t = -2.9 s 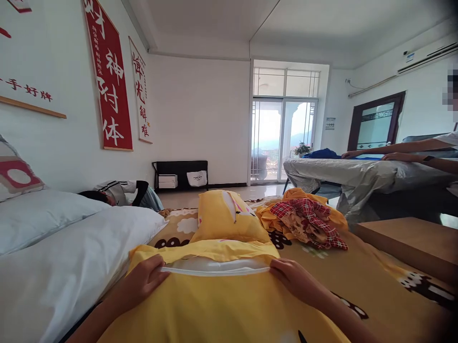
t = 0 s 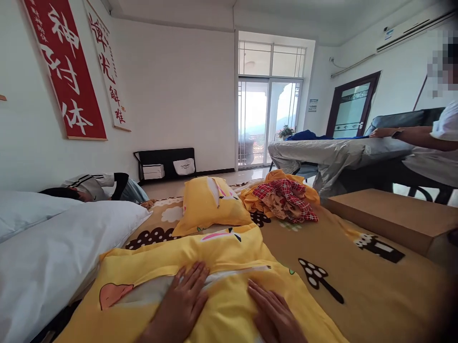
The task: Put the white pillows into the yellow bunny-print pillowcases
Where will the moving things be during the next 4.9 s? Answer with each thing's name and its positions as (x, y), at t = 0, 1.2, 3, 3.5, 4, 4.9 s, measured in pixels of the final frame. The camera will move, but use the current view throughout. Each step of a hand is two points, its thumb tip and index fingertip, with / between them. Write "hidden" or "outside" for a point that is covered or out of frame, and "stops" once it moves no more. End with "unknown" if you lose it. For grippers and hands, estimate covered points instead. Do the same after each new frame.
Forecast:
yellow bunny-print pillowcase: (200, 295) (194, 300) (189, 301) (188, 288) (188, 291) (191, 304)
white pillow: (211, 279) (188, 275) stops
left hand: (208, 295)/(216, 269) (266, 284)/(267, 281) unknown
right hand: (253, 313)/(243, 287) (273, 271)/(270, 277) (272, 268)/(267, 271) (271, 266)/(268, 273) (272, 265)/(268, 270) (272, 264)/(267, 266)

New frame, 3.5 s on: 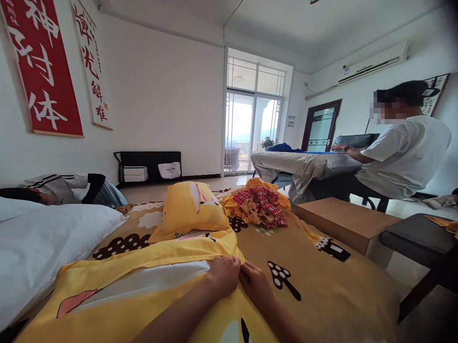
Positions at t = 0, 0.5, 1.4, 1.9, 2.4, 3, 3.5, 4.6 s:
yellow bunny-print pillowcase: (157, 297) (156, 300) (157, 313) (154, 309) (155, 316) (153, 321) (161, 321) (169, 330)
left hand: (234, 272)/(238, 269) (230, 268)/(230, 265) (232, 263)/(232, 265) (231, 267)/(234, 273) (231, 266)/(231, 271) (236, 263)/(237, 273) (234, 271)/(236, 277) (176, 266)/(168, 277)
right hand: (240, 269)/(238, 276) (242, 268)/(238, 273) (240, 267)/(237, 270) (236, 271)/(236, 275) (238, 268)/(240, 274) (243, 263)/(243, 271) (245, 267)/(243, 272) (247, 263)/(248, 269)

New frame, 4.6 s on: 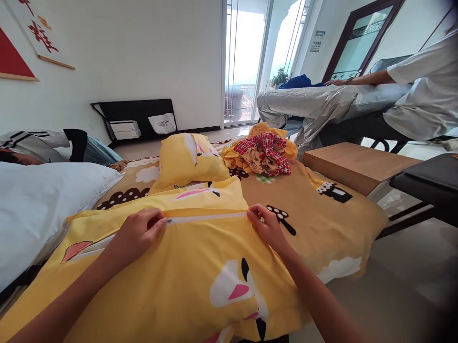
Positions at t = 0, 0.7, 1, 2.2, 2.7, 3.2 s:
yellow bunny-print pillowcase: (172, 267) (174, 276) (164, 283) (155, 259) (54, 79) (141, 255)
left hand: (170, 219)/(163, 229) (130, 226)/(124, 239) (72, 249)/(73, 261) outside/(10, 256) outside outside/(10, 218)
right hand: (248, 211)/(249, 216) (246, 208)/(249, 213) (245, 207)/(249, 211) (245, 194)/(247, 198) (284, 99)/(278, 97) (242, 187)/(240, 182)

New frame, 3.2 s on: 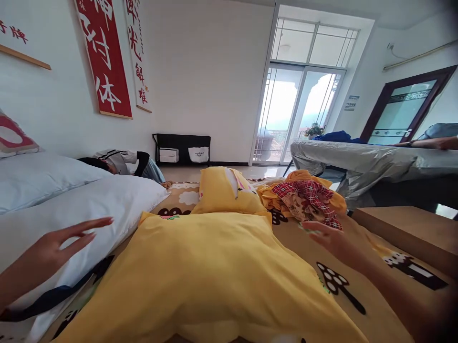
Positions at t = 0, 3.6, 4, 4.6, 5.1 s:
yellow bunny-print pillowcase: (208, 276) (206, 287) (204, 285) (207, 282) (212, 279)
right hand: (301, 234)/(295, 228) (298, 288)/(298, 273) (327, 316)/(327, 315) unknown

